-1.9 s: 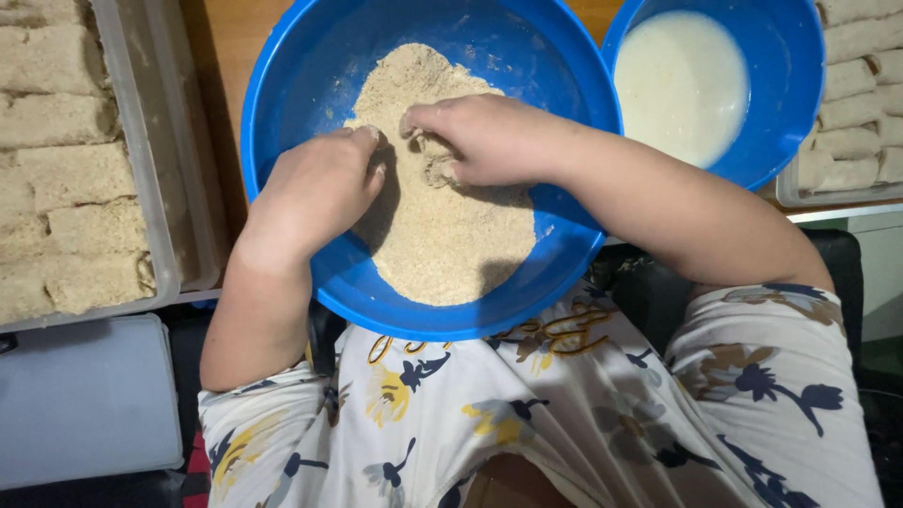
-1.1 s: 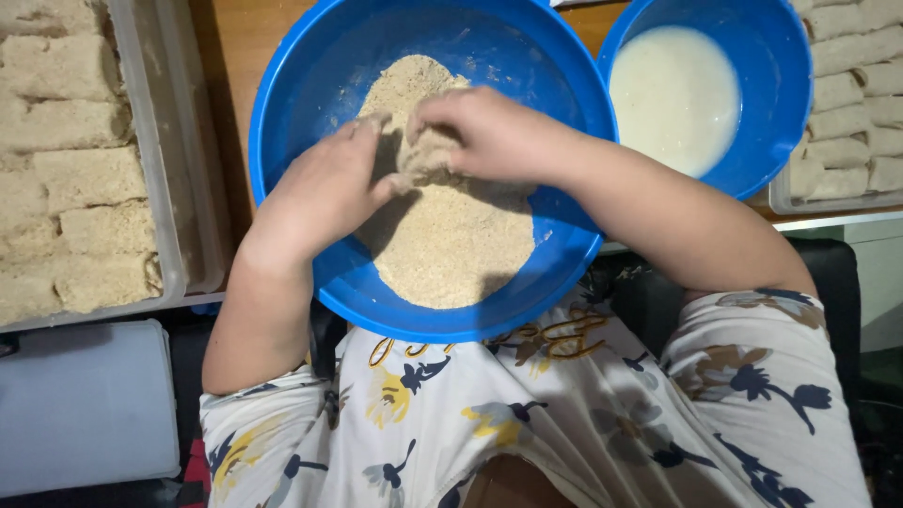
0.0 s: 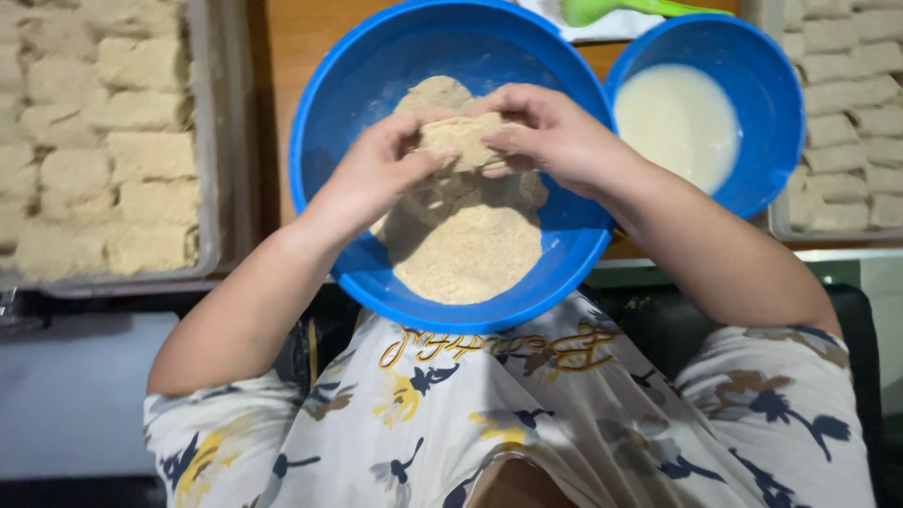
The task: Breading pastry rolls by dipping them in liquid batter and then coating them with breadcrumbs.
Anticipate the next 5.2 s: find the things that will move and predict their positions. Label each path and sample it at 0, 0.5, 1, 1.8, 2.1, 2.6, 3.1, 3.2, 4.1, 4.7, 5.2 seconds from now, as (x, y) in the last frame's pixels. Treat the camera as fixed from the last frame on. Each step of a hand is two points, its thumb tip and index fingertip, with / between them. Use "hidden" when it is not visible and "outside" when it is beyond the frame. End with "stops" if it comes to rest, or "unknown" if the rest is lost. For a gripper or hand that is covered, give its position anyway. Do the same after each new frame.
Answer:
breaded pastry roll: (461, 140) (454, 162) (295, 125) outside (30, 150) (32, 154) stops
left hand: (450, 156)/(461, 122) (448, 168)/(461, 145) (292, 135)/(296, 99) outside (6, 141)/(29, 124) (29, 148)/(10, 130) (309, 191)/(321, 152) (346, 200)/(378, 163) (374, 213)/(411, 193) (398, 224)/(399, 220) (395, 228)/(409, 216)
right hand: (487, 135)/(470, 119) (482, 157)/(473, 142) (333, 111)/(328, 97) (56, 126)/(39, 99) (70, 139)/(62, 118) (73, 156)/(48, 143) (389, 148)/(333, 137) (460, 167)/(407, 150) (496, 195)/(476, 175) (488, 208)/(488, 197) (496, 210)/(480, 198)

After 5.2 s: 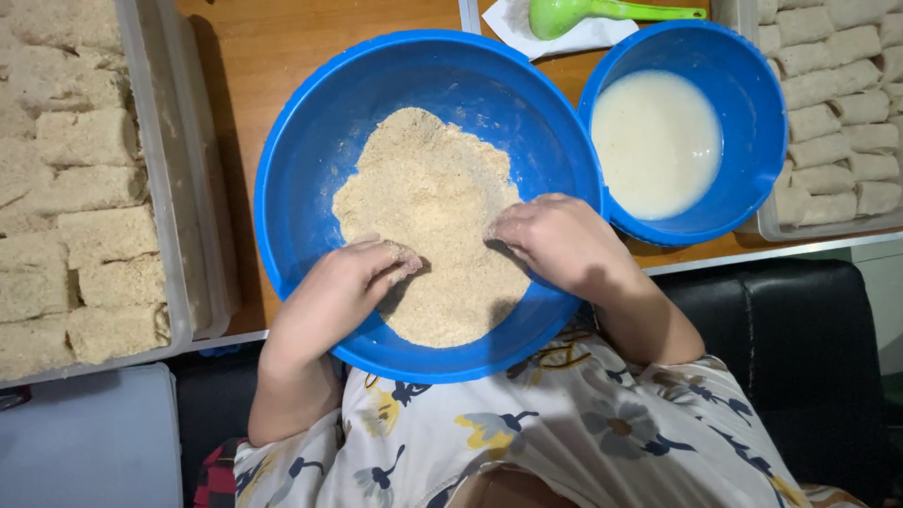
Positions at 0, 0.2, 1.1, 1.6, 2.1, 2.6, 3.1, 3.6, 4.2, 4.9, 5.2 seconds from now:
left hand: (407, 276)/(419, 262) (412, 276)/(417, 263) (407, 266)/(418, 240) (411, 277)/(386, 284) (387, 259)/(405, 246) (410, 255)/(401, 253) (404, 235)/(402, 224) (395, 225)/(394, 222) stops
right hand: (505, 245)/(488, 233) (504, 244)/(491, 232) (510, 237)/(492, 223) (501, 244)/(506, 231) (500, 236)/(486, 221) (502, 215)/(480, 193) (465, 193)/(459, 191) (461, 153)/(426, 143) (437, 197)/(413, 192) (482, 161)/(470, 155) (471, 153)/(449, 150)

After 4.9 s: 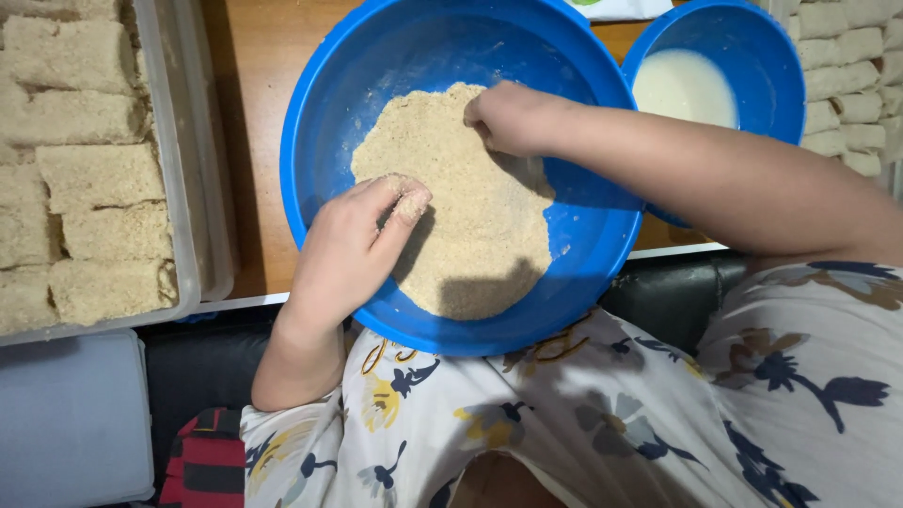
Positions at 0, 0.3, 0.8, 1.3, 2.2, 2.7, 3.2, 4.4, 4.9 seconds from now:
large blue bowl of breadcrumbs: (461, 174) (461, 174) (461, 174) (461, 174) (461, 174) (461, 174) (461, 174) (441, 178) (440, 184)
left hand: (420, 199)/(421, 196) (417, 198)/(420, 194) (420, 199)/(421, 193) (421, 202)/(419, 193) (419, 284)/(435, 170) (412, 232)/(423, 195) (400, 178)/(422, 122) (383, 307)/(385, 291) (419, 307)/(421, 299)
right hand: (496, 142)/(485, 135) (488, 132)/(466, 126) (460, 124)/(440, 105) (426, 133)/(401, 94) (526, 250)/(441, 170) (486, 185)/(467, 170) (473, 144)/(459, 133) (549, 258)/(537, 262) (500, 283)/(505, 274)

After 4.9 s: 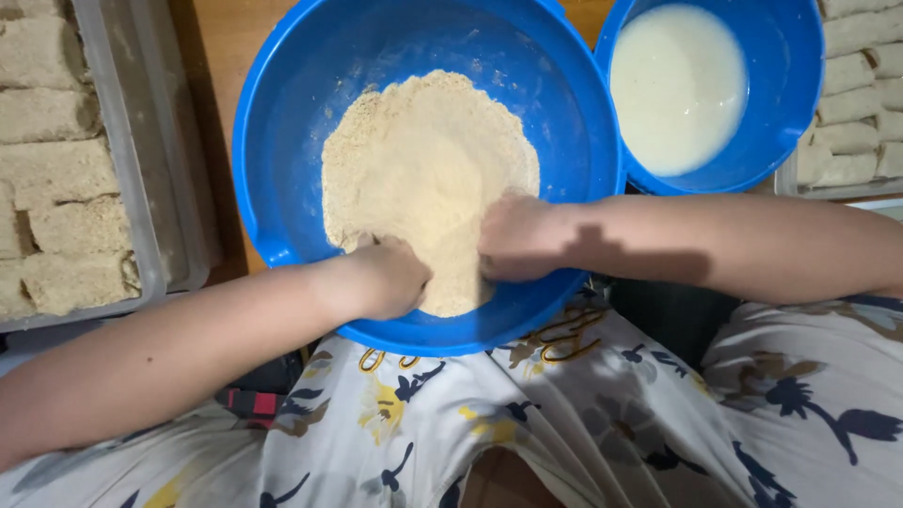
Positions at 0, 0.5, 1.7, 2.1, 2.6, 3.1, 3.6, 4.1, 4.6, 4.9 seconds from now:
large blue bowl of breadcrumbs: (427, 162) (424, 146) (436, 142) stops
left hand: (414, 289)/(417, 282) (382, 289)/(405, 284) (381, 64)/(337, 83) (412, 80)/(386, 94) (422, 31)/(433, 22) (369, 125)/(362, 95) (352, 147)/(398, 104) (355, 131)/(385, 112) (353, 110)/(357, 114) (345, 114)/(362, 100)
right hand: (496, 264)/(501, 255) (532, 245)/(515, 242) (459, 51)/(454, 60) (404, 60)/(390, 67) outside/(434, 20) (464, 86)/(421, 66) (496, 94)/(434, 46) (454, 69)/(450, 72) (506, 94)/(480, 58) (501, 77)/(477, 69)

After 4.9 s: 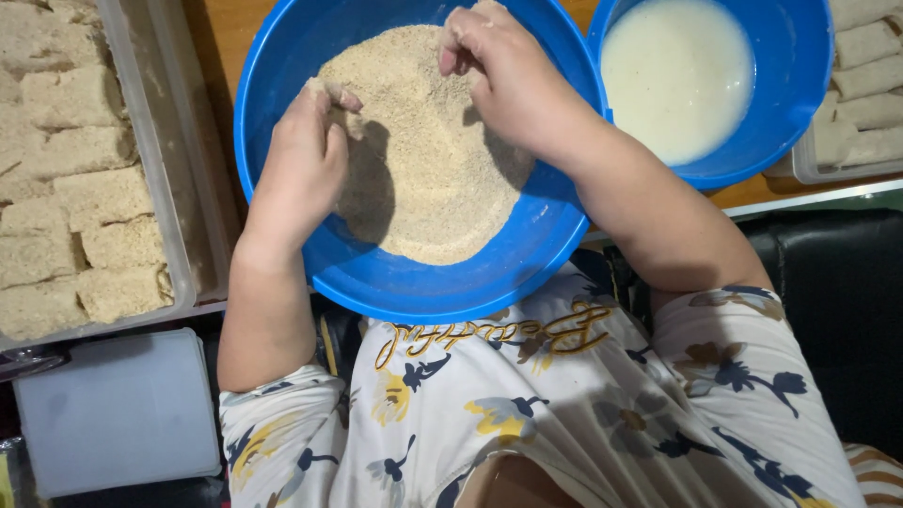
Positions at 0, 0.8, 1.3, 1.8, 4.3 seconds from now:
left hand: (332, 122)/(348, 107) (355, 120)/(359, 103) (356, 130)/(363, 106) (369, 135)/(366, 115) (391, 178)/(369, 168)
right hand: (481, 69)/(454, 65) (443, 84)/(434, 77) (440, 82)/(423, 66) (447, 111)/(438, 109) unknown

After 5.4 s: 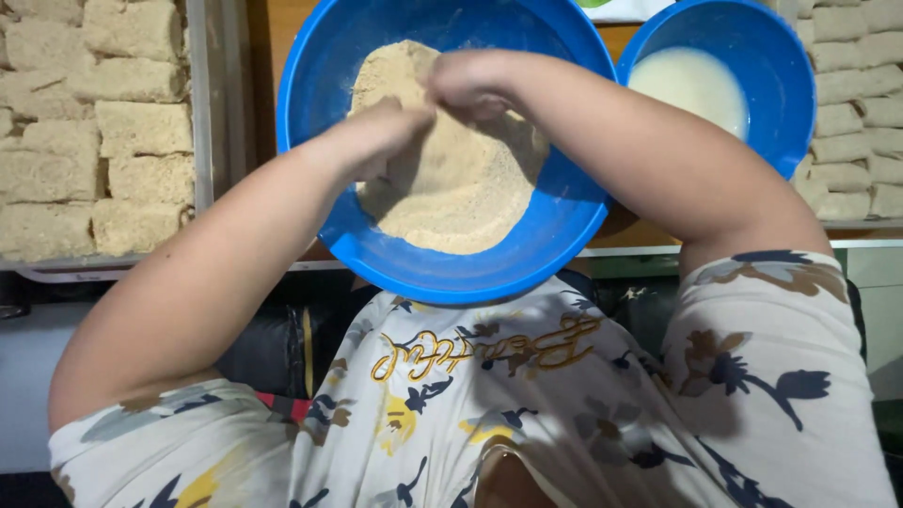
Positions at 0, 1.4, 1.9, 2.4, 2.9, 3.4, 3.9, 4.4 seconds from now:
left hand: (423, 100)/(415, 110) (478, 203)/(477, 197) (470, 188)/(457, 183) (361, 72)/(377, 94) (438, 134)/(418, 108) (448, 141)/(409, 136) (445, 157)/(447, 126) (456, 195)/(441, 183)
right hand: (430, 99)/(426, 104) (509, 100)/(487, 86) (477, 83)/(458, 59) (390, 85)/(382, 102) (483, 128)/(448, 111) (459, 138)/(458, 159) (480, 157)/(461, 132) (536, 170)/(491, 134)

